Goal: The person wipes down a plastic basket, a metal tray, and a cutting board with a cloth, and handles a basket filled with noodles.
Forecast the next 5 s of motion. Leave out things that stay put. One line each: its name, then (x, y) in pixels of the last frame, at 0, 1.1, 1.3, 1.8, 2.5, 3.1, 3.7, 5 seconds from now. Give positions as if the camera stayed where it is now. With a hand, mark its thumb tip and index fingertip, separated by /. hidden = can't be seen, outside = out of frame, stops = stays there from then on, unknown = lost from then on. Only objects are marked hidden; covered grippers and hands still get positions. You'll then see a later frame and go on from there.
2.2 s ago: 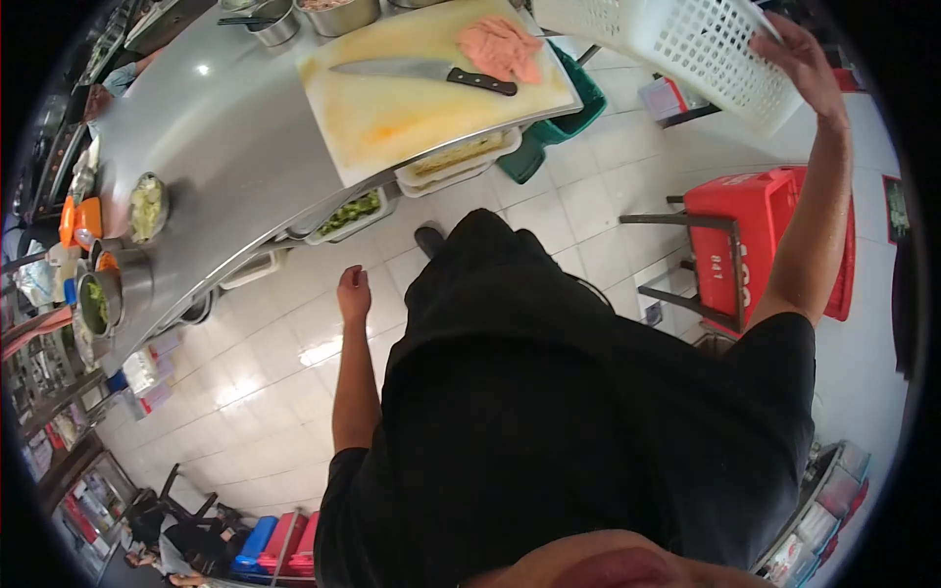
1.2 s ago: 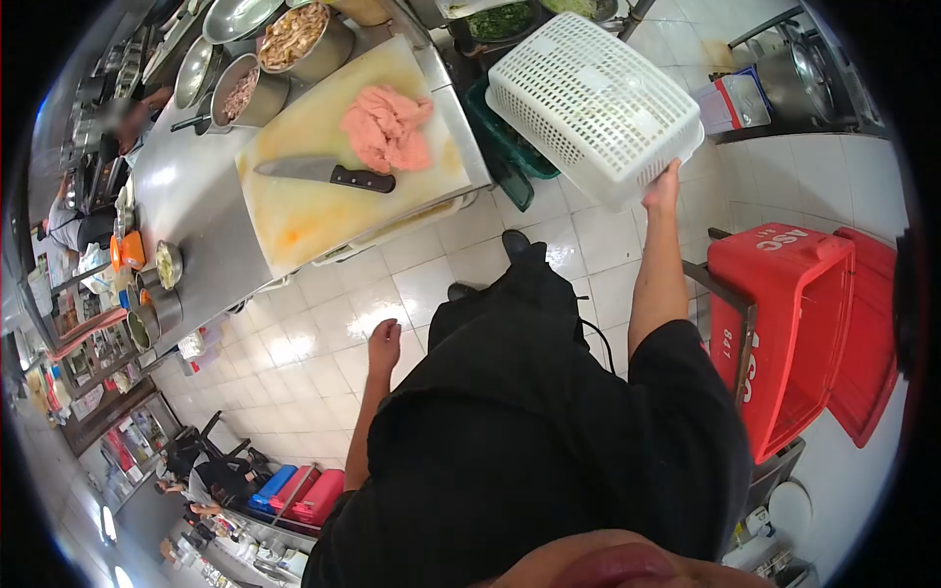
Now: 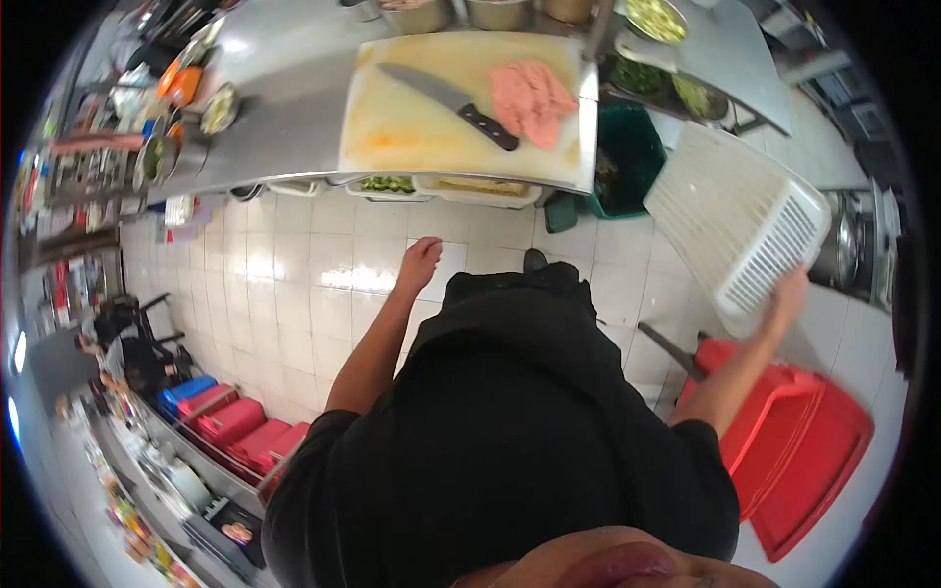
white perforated plastic basket: (735, 223) (318, 211) (345, 191) (302, 216) (247, 317) (255, 313) (263, 310) (386, 157)
pink cloth: (531, 100) (531, 100) (531, 100) (512, 99) (301, 97) (230, 151) (311, 171) (360, 137)
left hand: (439, 246)/(441, 243) (283, 269)/(296, 248) (310, 252)/(308, 234) (286, 302)/(270, 287) (267, 374)/(257, 370) (270, 366)/(260, 366) (282, 365)/(273, 367) (338, 240)/(331, 210)
right hand: (795, 265)/(792, 265) (370, 294)/(367, 281) (380, 256)/(384, 238) (493, 56)/(496, 54) (295, 87)/(305, 75) (223, 165)/(217, 162) (311, 194)/(314, 192) (350, 167)/(330, 163)

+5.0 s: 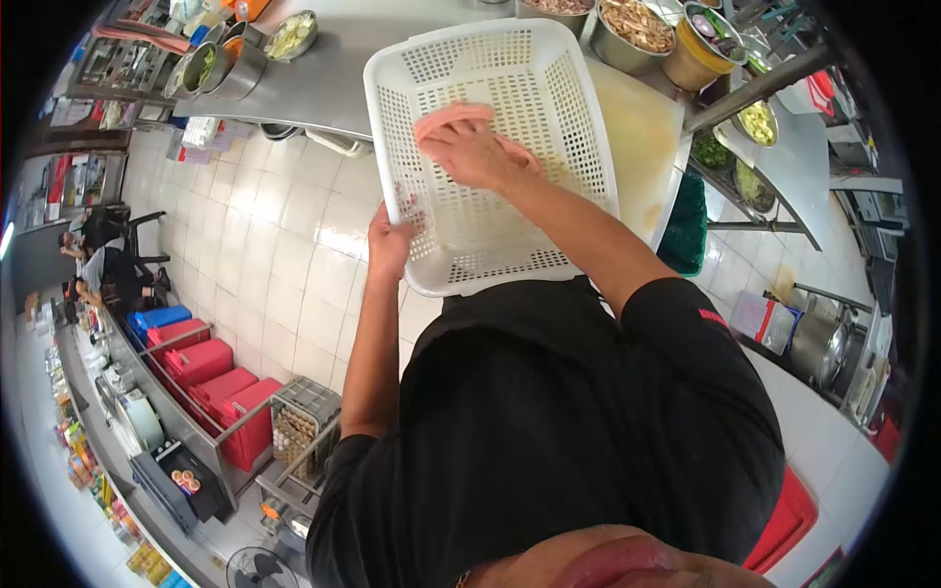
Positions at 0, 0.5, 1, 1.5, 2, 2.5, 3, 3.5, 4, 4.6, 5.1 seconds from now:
white perforated plastic basket: (490, 159) (485, 154) (480, 147) (475, 169) (476, 175) (472, 167) (480, 166) (485, 164) (491, 168) (494, 165) (494, 184)
pink cloth: (463, 125) (526, 132) (546, 195) (519, 137) (464, 176) (444, 203) (457, 197) (487, 203) (460, 202) (534, 204) (515, 178)
left hand: (412, 229)/(410, 193) (414, 224)/(413, 191) (401, 212)/(401, 178) (400, 215)/(401, 186) (400, 216)/(399, 186) (400, 217)/(396, 189) (409, 210)/(405, 185) (413, 214)/(408, 185) (418, 213)/(411, 185) (419, 215)/(416, 184) (412, 220)/(412, 189)
right hand: (445, 154)/(425, 141) (515, 85)/(505, 77) (535, 199)/(519, 167) (483, 117)/(474, 108) (445, 155)/(430, 147) (444, 241)/(442, 242) (421, 213)/(421, 206) (443, 238)/(443, 233) (454, 212)/(462, 210) (548, 207)/(550, 209) (529, 193)/(519, 193)

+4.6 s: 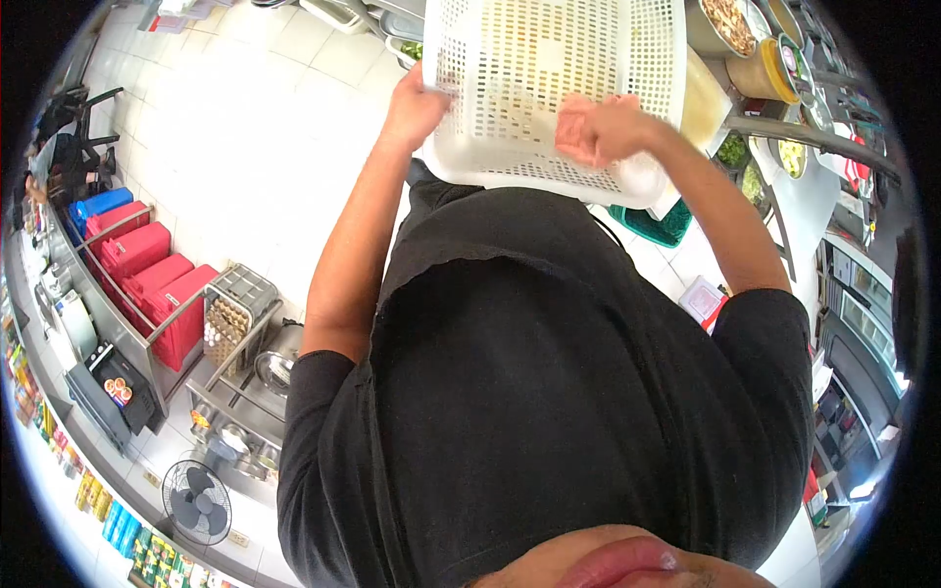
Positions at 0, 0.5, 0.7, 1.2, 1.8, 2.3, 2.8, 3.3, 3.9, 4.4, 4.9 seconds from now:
white perforated plastic basket: (553, 73) (546, 93) (548, 89) (545, 103) (563, 113) (535, 63) (558, 63) (616, 92) (606, 81) (593, 55) (609, 41)
pink cloth: (582, 129) (563, 95) (565, 139) (575, 132) (645, 221) (749, 217) (608, 74) (615, 124) (746, 252) (611, 81) outside
left hand: (445, 100)/(450, 64) (437, 102)/(445, 68) (439, 102)/(448, 69) (434, 111)/(442, 78) (449, 123)/(458, 93) (424, 95)/(423, 53) (440, 114)/(442, 52) (463, 135)/(465, 70) (481, 121)/(491, 67) (468, 124)/(473, 75) (477, 121)/(485, 68)
right hand: (594, 138)/(595, 140) (570, 116)/(558, 111) (566, 172)/(552, 166) (576, 143)/(546, 127) (640, 224)/(636, 227) (741, 191)/(744, 192) (591, 101)/(588, 75) (602, 146)/(600, 142) (743, 242)/(737, 231) (600, 106)/(591, 94) (574, 7)/outside

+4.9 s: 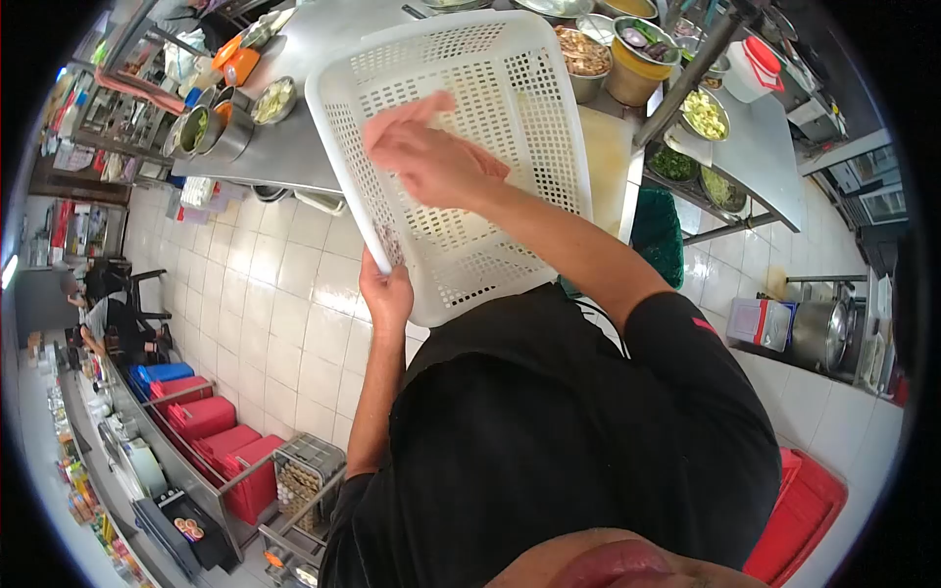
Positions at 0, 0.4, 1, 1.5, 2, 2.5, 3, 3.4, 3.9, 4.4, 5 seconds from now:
white perforated plastic basket: (456, 162) (449, 171) (441, 177) (455, 187) (441, 197) (398, 198) (410, 182) (359, 210) (394, 217) (406, 197) (400, 199)
pink cloth: (416, 129) (457, 132) (507, 190) (408, 105) (547, 121) (639, 159) (464, 154) (464, 135) (393, 205) (344, 251) (363, 236)
left hand: (396, 268)/(385, 230) (393, 268)/(387, 233) (392, 272)/(378, 239) (396, 284)/(391, 254) (386, 288)/(378, 259) (367, 292)/(350, 267) (352, 279)/(344, 256) (396, 240)/(421, 227) (389, 274)/(416, 257) (368, 285)/(382, 270) (358, 286)/(371, 276)
right hand: (407, 160)/(383, 153) (423, 111)/(405, 109) (486, 159)/(489, 155) (385, 65)/(381, 63) (571, 107)/(573, 109) (667, 140)/(639, 121) (526, 112)/(488, 111) (442, 91)/(418, 72) (363, 191)/(351, 179) (330, 276)/(319, 269) (353, 262)/(345, 262)

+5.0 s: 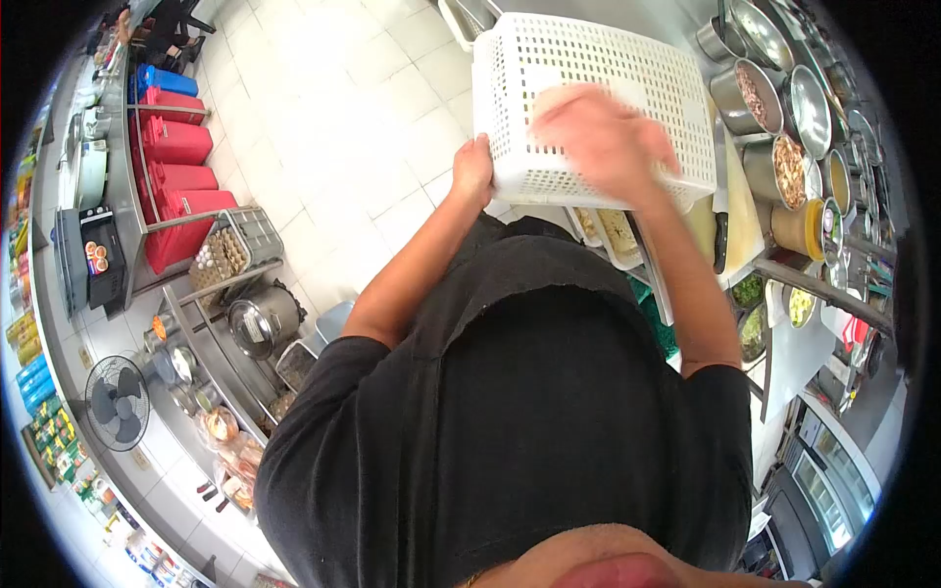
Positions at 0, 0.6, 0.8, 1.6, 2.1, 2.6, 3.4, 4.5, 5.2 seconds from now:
white perforated plastic basket: (595, 110) (574, 116) (585, 132) (594, 142) (602, 126) (588, 123) (656, 88) (628, 155) (629, 147)
pink cloth: (595, 129) (519, 40) (566, 60) (719, 154) (555, 129) (724, 227) (724, 295) (656, 283) (527, 107)
left hand: (481, 136)/(498, 138) (460, 145)/(474, 149) (468, 145)/(484, 148) (466, 136)/(479, 139) (476, 130)/(487, 127) (460, 115)/(474, 116) (526, 53)/(521, 46) (537, 169)/(525, 134) (522, 155)/(517, 122)
right hand: (558, 136)/(550, 128) (488, 15)/(477, 27) (543, 26)/(543, 27) (709, 136)/(707, 130) (524, 161)/(508, 150) (734, 222)/(736, 209) (745, 280)/(738, 275) (659, 254)/(654, 241) (534, 72)/(523, 70)

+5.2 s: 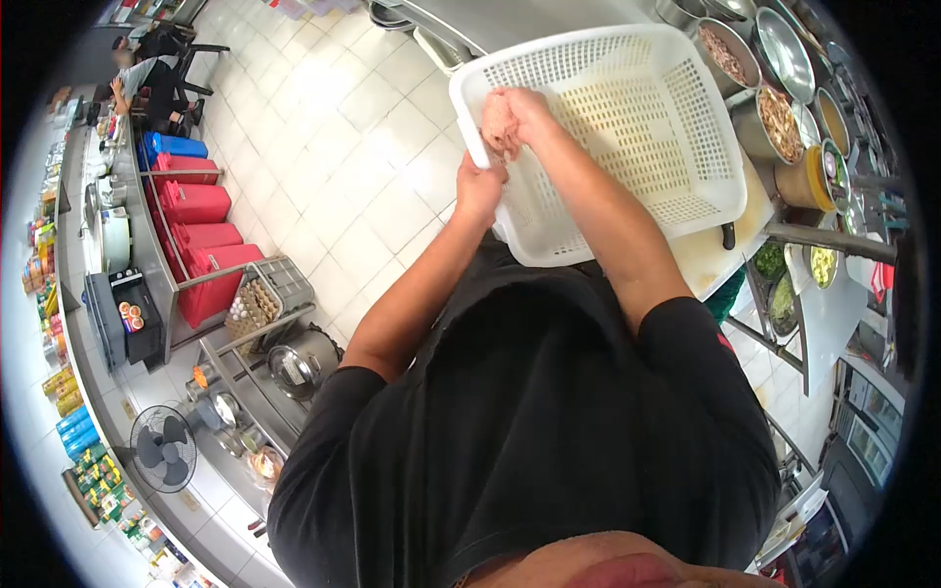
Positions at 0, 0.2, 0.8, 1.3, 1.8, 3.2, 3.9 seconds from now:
white perforated plastic basket: (603, 140) (566, 145) (601, 163) (619, 205) (585, 171) (341, 171) (302, 121)
pink cloth: (500, 123) (520, 64) (711, 51) (657, 34) (811, 167) (563, 79) (431, 109)
left hand: (501, 171)/(490, 140) (471, 173)/(463, 141) (453, 186)/(463, 153) (472, 223)/(479, 200) (451, 214)/(432, 168) (312, 257)/(294, 248) (269, 197)/(253, 195)
right hand: (498, 88)/(488, 88) (597, 42)/(569, 27) outside (631, 26)/(633, 23) (818, 93)/(807, 90) (564, 96)/(557, 79) (432, 90)/(435, 87)

